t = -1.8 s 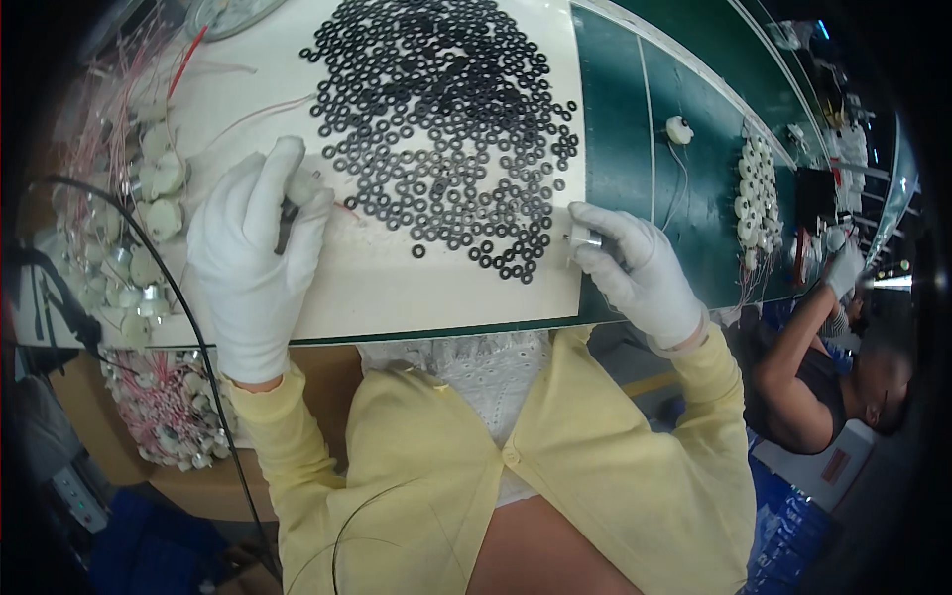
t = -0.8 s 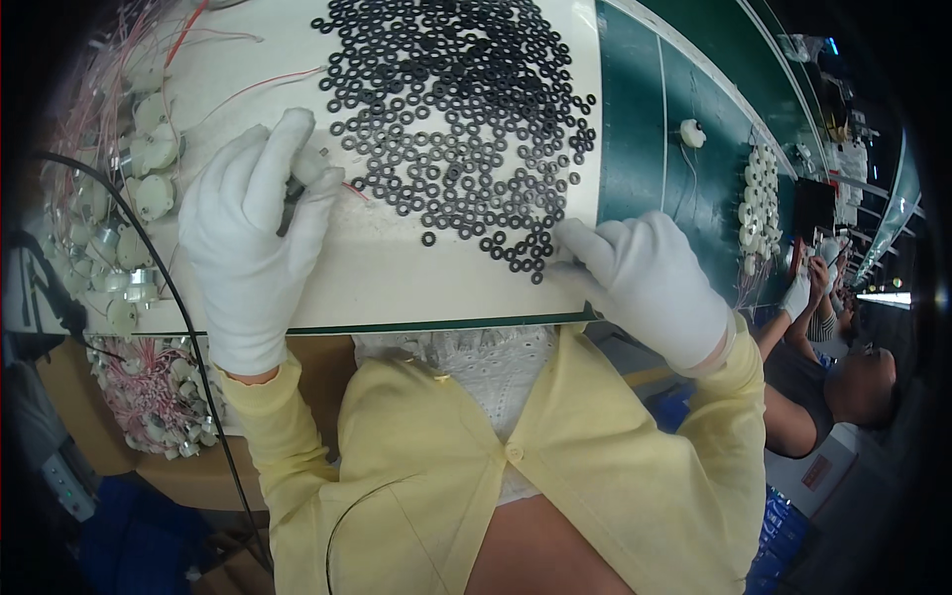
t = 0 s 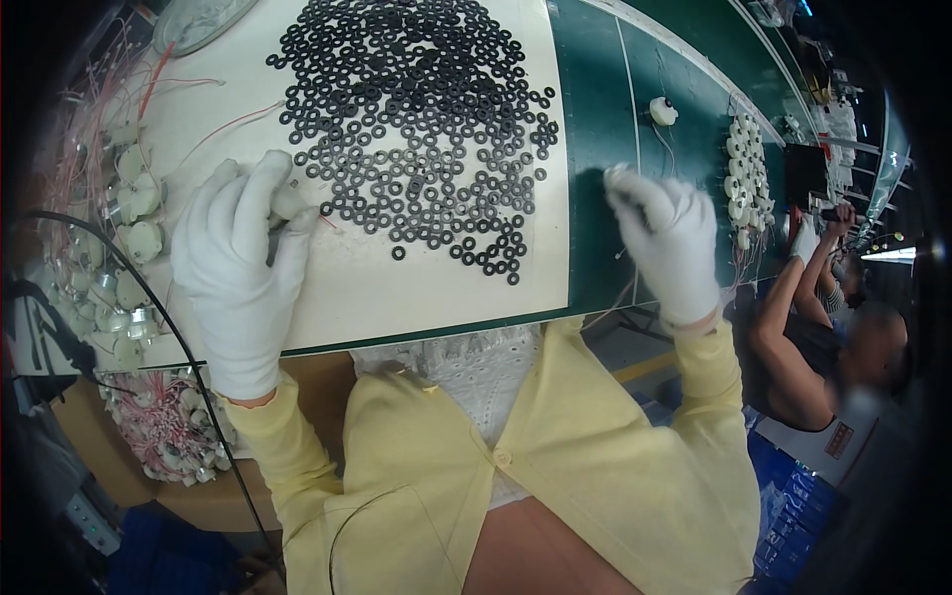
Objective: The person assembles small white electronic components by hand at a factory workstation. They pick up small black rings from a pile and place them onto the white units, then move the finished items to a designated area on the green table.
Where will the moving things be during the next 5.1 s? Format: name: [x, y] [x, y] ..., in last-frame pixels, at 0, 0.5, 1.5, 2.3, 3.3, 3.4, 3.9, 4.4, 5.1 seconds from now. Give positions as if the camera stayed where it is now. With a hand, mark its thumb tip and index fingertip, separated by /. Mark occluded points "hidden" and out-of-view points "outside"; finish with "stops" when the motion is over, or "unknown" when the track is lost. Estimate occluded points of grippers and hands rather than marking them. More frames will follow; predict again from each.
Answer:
white round motor with wires: [619, 184] [664, 146] stops
white round motor with wires: [287, 202] [433, 369] [657, 200] [611, 201] [591, 202] [595, 202] [601, 199] [595, 202] [607, 235]
left hand: [284, 213]/[276, 155] [404, 325]/[406, 304] [204, 368]/[170, 351] [88, 261]/[56, 262] [55, 208]/[67, 190] [53, 218]/[54, 204] [102, 99]/[107, 96] [117, 108]/[127, 89] [163, 286]/[112, 255]
right hand: [620, 195]/[618, 174] [477, 323]/[456, 200] [672, 173]/[636, 159] [622, 169]/[582, 166] [608, 160]/[567, 167] [607, 164]/[568, 171] [612, 162]/[573, 167] [607, 165]/[582, 164] [622, 190]/[596, 231]

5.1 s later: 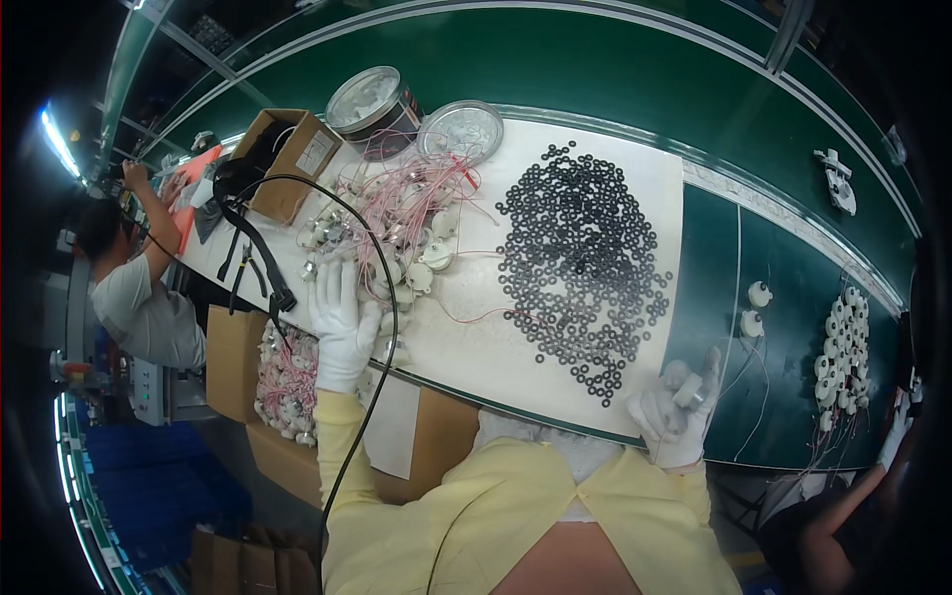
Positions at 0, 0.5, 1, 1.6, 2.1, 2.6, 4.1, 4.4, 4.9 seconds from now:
white round motor with wires: [687, 391] [713, 402] [705, 390] [707, 379] [707, 363] [695, 358] stops
small open cardboard box: [283, 164] [283, 164] [283, 164] [283, 164] [288, 158] [210, 123] [165, 159] [180, 169] [203, 159]
left hand: [374, 305]/[347, 264] [331, 343]/[327, 325] [381, 333]/[360, 288] [283, 289]/[290, 265] [297, 190]/[281, 180] [232, 151]/[211, 147] [183, 223]/[182, 227] [205, 202]/[195, 205] [221, 171]/[201, 185]
right hand: [711, 359]/[675, 384] [721, 367]/[706, 382] [697, 397]/[707, 353] [704, 383]/[707, 355] [702, 367]/[707, 342] [690, 362]/[699, 336] stops

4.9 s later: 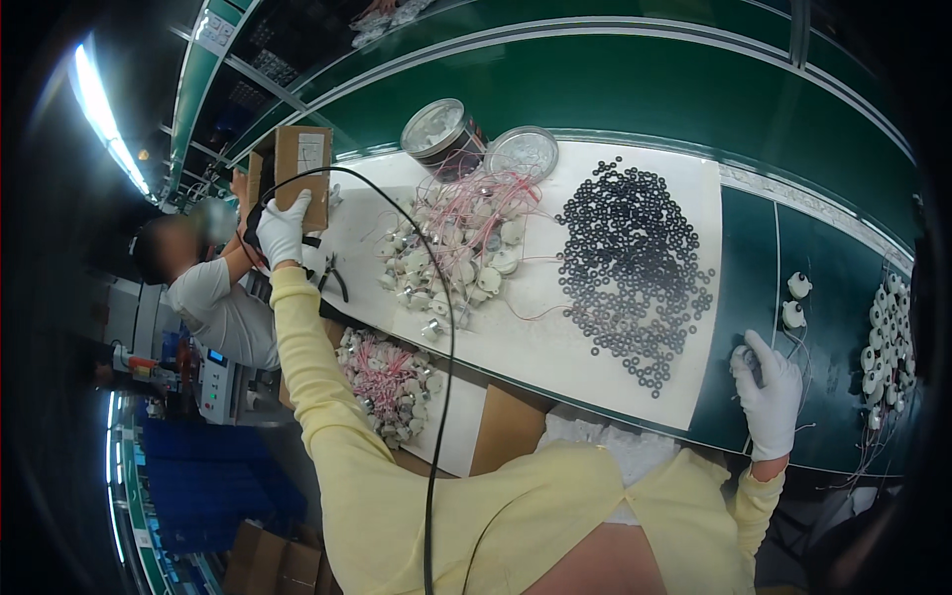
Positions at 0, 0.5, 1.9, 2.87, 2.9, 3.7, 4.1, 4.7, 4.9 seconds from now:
white round motor with wires: [744, 360] [752, 359] [755, 352] [765, 360] [760, 359] [747, 376] [740, 382] stops
small open cardboard box: [289, 178] [358, 169] [350, 174] stops
left hand: [306, 190]/[286, 202] [379, 182]/[358, 183] [164, 464]/[49, 361] [148, 434]/[72, 397] [166, 412]/[86, 379] [504, 392]/[499, 392] [547, 346]/[547, 335] [458, 325]/[436, 303] [443, 331]/[419, 307]
right hand: [744, 359]/[749, 335] [749, 361]/[754, 338] [752, 352]/[759, 329] [749, 356]/[756, 336] [754, 357]/[760, 338] [744, 376]/[752, 352] [738, 381]/[744, 360] stops

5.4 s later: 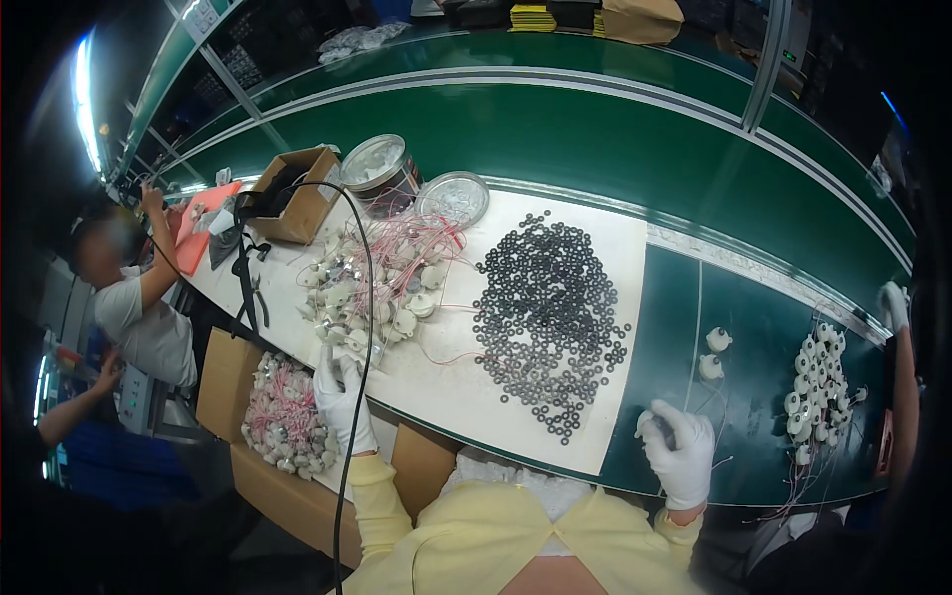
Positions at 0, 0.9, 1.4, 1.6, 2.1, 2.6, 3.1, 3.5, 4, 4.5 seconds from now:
white round motor with wires: [650, 425] [648, 426] [654, 423] [654, 421] [655, 420] [655, 420] [651, 422] [644, 429] [629, 422] [626, 412]
white round motor with wires: [339, 361] [295, 377] [223, 393] [212, 412] [311, 421] [385, 425] [292, 388] [329, 371] [431, 364] [424, 358]
left hand: [343, 359]/[329, 344] [301, 353]/[290, 355] [213, 383]/[220, 376] [201, 392]/[212, 387] [304, 388]/[331, 396] [403, 382]/[428, 382] [270, 369]/[301, 342] [302, 367]/[305, 348] [417, 371]/[423, 365] [425, 375]/[430, 368]
right hand: [649, 426]/[654, 408] [649, 427]/[654, 409] [654, 425]/[658, 406] [653, 424]/[658, 405] [654, 425]/[658, 403] [654, 425]/[658, 404] [653, 426]/[657, 405] [643, 427]/[647, 408] [628, 426]/[630, 400] [622, 420]/[614, 388]

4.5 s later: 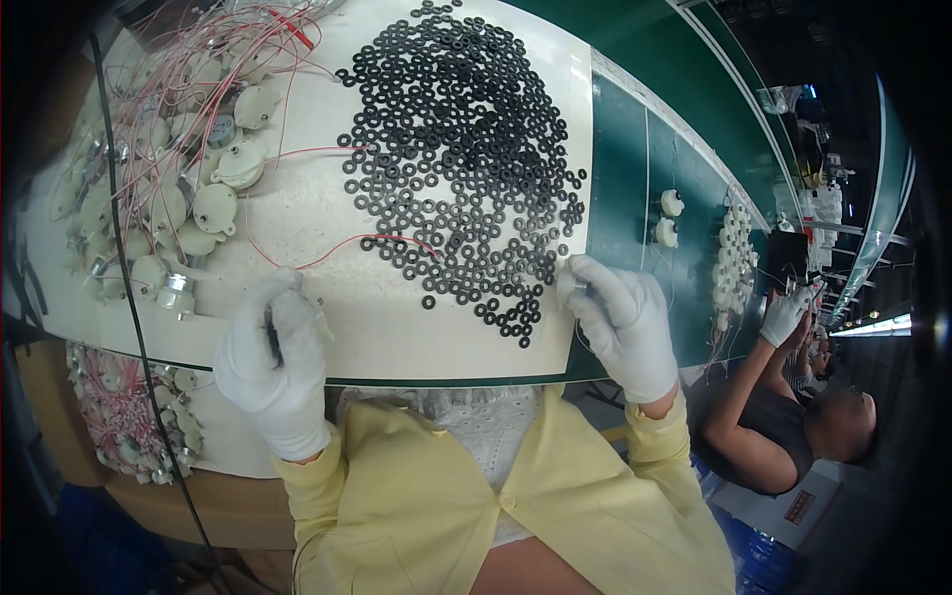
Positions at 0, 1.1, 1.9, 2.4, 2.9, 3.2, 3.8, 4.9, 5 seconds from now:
white round motor with wires: [573, 283] [574, 304] [615, 295] [669, 251] [677, 243] [685, 248] stops
white round motor with wires: [305, 315] [293, 317] [261, 301] [251, 286] [234, 271] hidden hidden [616, 371] [629, 370]
left hand: [275, 295]/[277, 277] [263, 292]/[264, 276] [238, 277]/[246, 262] [237, 268]/[240, 252] [220, 255]/[227, 236] [141, 270]/[156, 240] outside [619, 371]/[642, 347] [639, 356]/[666, 343]
right hand: [576, 297]/[574, 260] [577, 315]/[578, 295] [609, 303]/[631, 280] [649, 275]/[662, 263] [662, 272]/[666, 262] [747, 396]/[718, 389] [728, 434]/[698, 426] [803, 221]/[703, 101] [813, 195]/[694, 76]

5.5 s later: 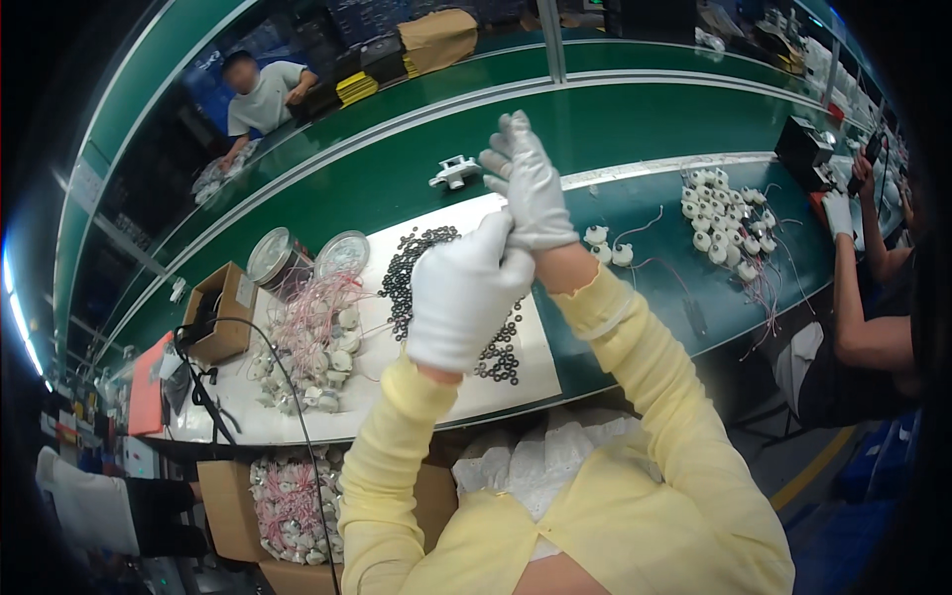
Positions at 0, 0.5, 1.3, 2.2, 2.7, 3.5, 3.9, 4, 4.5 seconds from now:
white round motor with wires: hidden hidden hidden [419, 156] [545, 137] hidden hidden hidden hidden
left hand: [513, 239]/[507, 229] [516, 166]/[516, 156] [533, 148]/[540, 147] [422, 102]/[434, 107] [460, 83]/[468, 90] [396, 43]/[421, 43] outside outside [390, 28]/outside
right hand: [518, 115]/[508, 121] [524, 62]/[540, 64] [490, 10]/[444, 10] [421, 169]/[434, 115] [541, 129]/[532, 99] [469, 132]/[474, 120] [428, 121]/[426, 125] [426, 125]/[425, 126] [460, 68]/[431, 118]

